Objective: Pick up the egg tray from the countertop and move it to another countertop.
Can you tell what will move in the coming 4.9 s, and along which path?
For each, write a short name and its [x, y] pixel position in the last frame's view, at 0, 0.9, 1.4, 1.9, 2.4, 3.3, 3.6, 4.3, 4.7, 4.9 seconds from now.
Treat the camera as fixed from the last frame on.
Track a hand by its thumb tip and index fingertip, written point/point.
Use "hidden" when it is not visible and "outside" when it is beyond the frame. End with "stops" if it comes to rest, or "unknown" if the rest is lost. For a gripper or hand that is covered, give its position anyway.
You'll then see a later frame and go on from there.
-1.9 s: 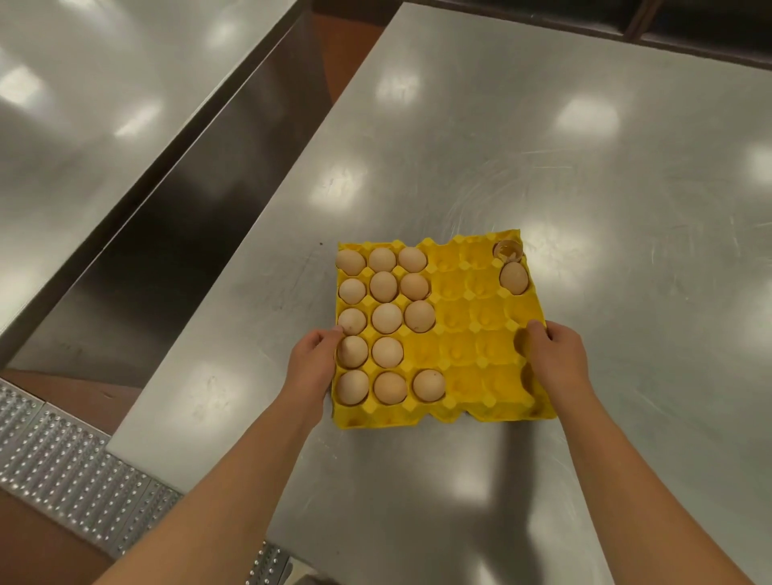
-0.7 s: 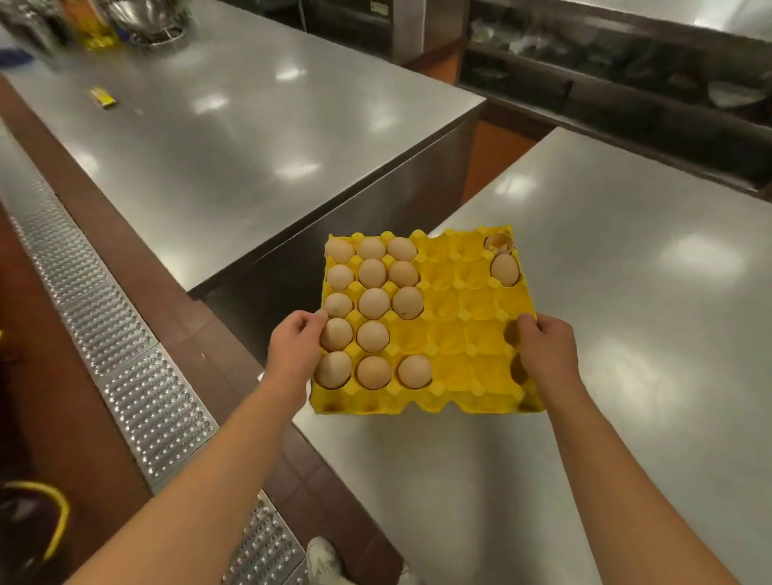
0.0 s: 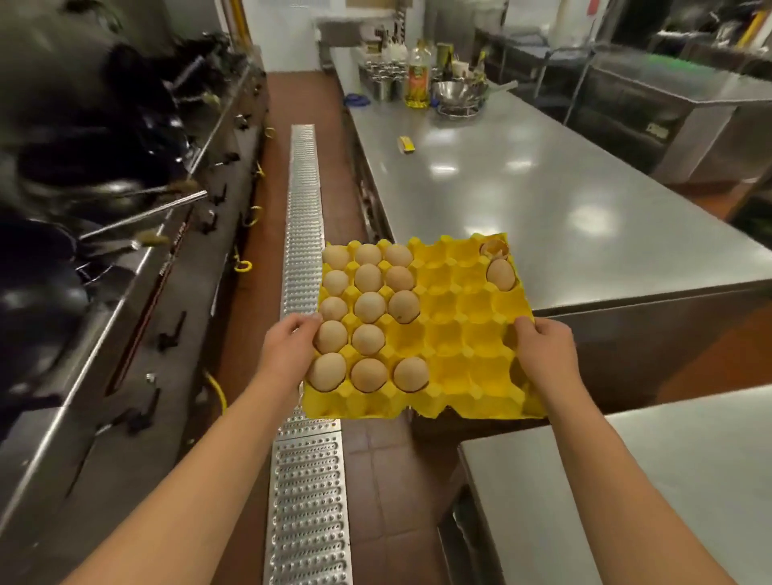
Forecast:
yellow egg tray with eggs: [422, 326] [102, 322] outside hidden hidden hidden hidden [116, 339] [267, 248] [303, 229]
left hand: [323, 312]/[330, 326] outside outside unknown
right hand: [519, 319]/[519, 344] [192, 256]/[209, 268] outside unknown

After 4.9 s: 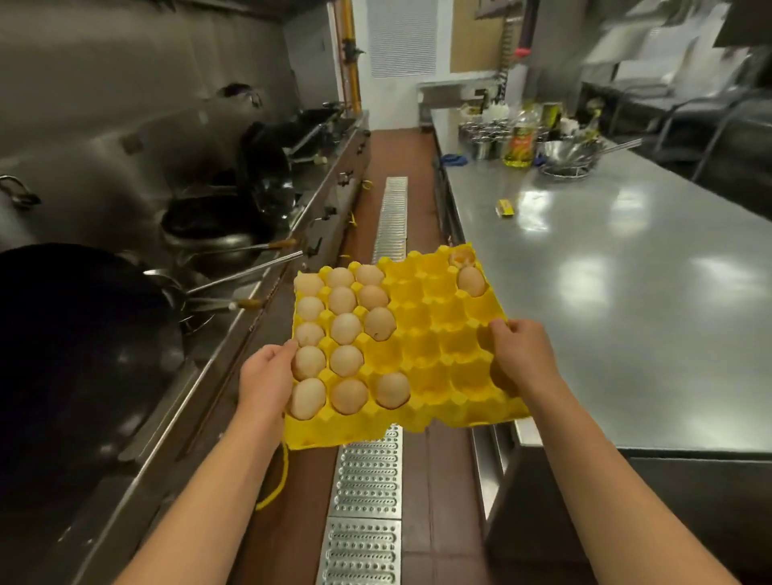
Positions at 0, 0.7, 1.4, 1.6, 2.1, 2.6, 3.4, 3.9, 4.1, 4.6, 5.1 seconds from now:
yellow egg tray with eggs: [398, 343] [566, 336] [588, 277] [584, 257] [616, 239] [661, 233] [737, 231] outside outside outside outside
left hand: [295, 338]/[303, 354] [488, 292]/[489, 303] [518, 245]/[518, 254] [516, 228]/[516, 239] [545, 218]/[545, 231] [582, 217]/[585, 228] [652, 220]/[655, 235] [710, 215]/[715, 226] [720, 211]/[724, 223] outside outside
right hand: [495, 320]/[492, 346] [694, 376]/[680, 395] [686, 299]/[672, 319] [675, 274]/[663, 295] [706, 249]/[694, 269] [744, 231]/[748, 244] outside outside outside outside outside

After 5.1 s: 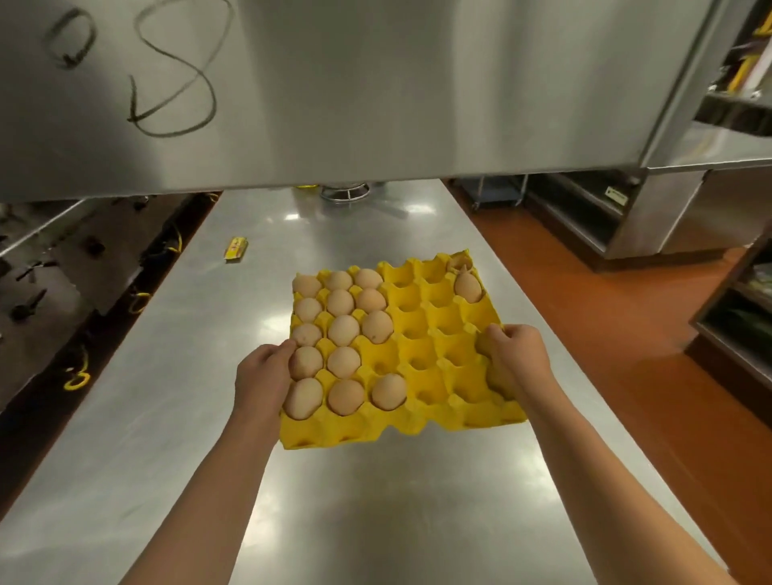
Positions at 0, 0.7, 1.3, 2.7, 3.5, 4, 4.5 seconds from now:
yellow egg tray with eggs: [396, 346] [510, 319] [578, 307] [765, 299] outside outside outside
left hand: [291, 339]/[301, 352] [411, 314]/[420, 325] [476, 302]/[484, 312] [668, 295]/[673, 305] outside outside outside
right hand: [489, 327]/[482, 348] [585, 305]/[579, 327] [647, 297]/[666, 313] outside outside outside outside

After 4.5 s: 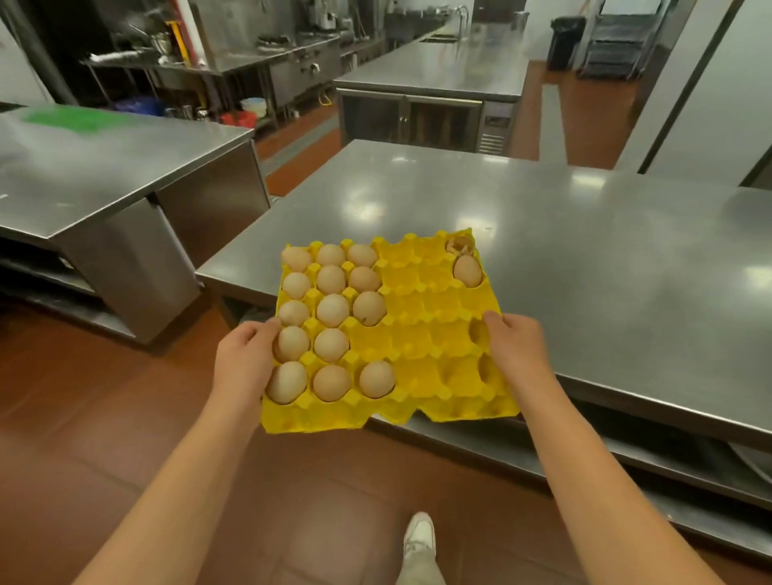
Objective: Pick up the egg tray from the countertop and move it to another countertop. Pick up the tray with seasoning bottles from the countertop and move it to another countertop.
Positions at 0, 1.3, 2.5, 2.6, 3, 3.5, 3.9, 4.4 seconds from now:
yellow egg tray with eggs: [386, 329] [355, 243] [352, 257] stops
left hand: [278, 315]/[283, 336] [307, 224]/[306, 232] [303, 239]/[305, 247] [302, 239]/[305, 247] [296, 217]/[303, 220] [274, 173]/[267, 191] [119, 164]/[115, 181] outside
right hand: [487, 312]/[498, 334] [399, 251]/[394, 250] [392, 260]/[386, 263] [390, 258]/[388, 262] [378, 219]/[385, 227] [338, 167]/[337, 173] [222, 144]/[211, 164] outside

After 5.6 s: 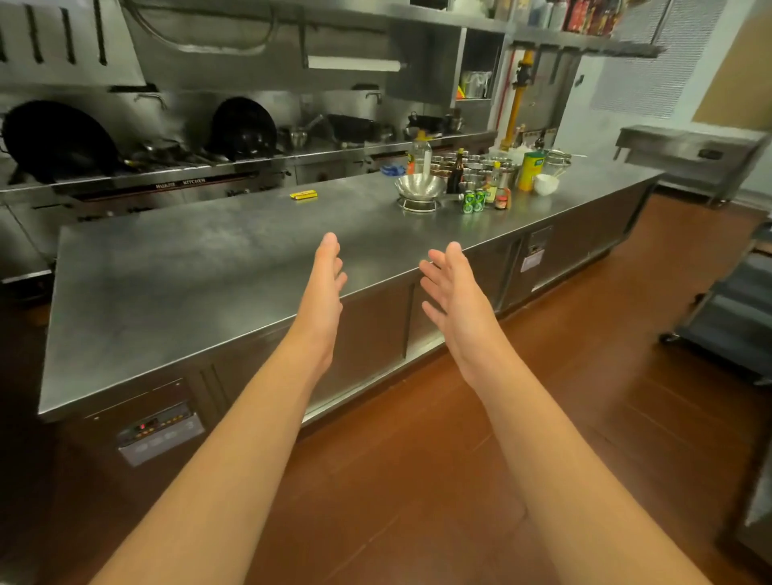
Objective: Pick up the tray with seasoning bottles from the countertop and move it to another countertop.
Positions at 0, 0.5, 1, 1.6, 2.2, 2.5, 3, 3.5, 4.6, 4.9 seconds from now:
left hand: [329, 237]/[334, 237] [264, 235]/[278, 241] [325, 201]/[328, 208] [414, 175]/[415, 182] [542, 162]/[542, 172] [585, 153]/[584, 163] [604, 146]/[604, 156] [658, 145]/[659, 154] outside outside
right hand: [451, 244]/[432, 248] [353, 239]/[345, 243] [422, 203]/[406, 210] [484, 185]/[471, 190] [590, 175]/[579, 181] [631, 163]/[622, 169] [643, 155]/[637, 161] [699, 156]/[693, 162] outside outside

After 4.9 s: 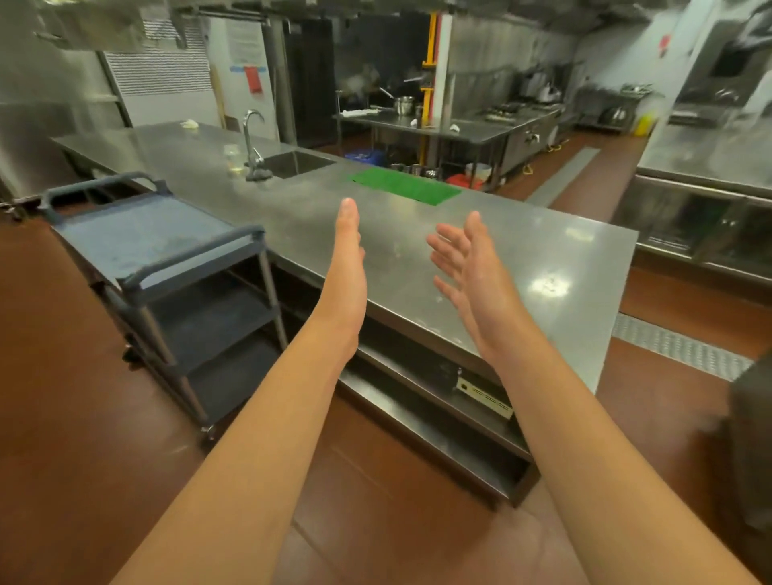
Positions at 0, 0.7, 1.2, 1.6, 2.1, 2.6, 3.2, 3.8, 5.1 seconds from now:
left hand: [345, 206]/[352, 204] [238, 174]/[267, 177] [143, 149]/[163, 160] [11, 153]/[35, 162] outside outside outside outside outside
right hand: [469, 215]/[439, 224] [321, 181]/[326, 191] [227, 161]/[222, 172] [107, 151]/[97, 162] outside outside outside outside outside

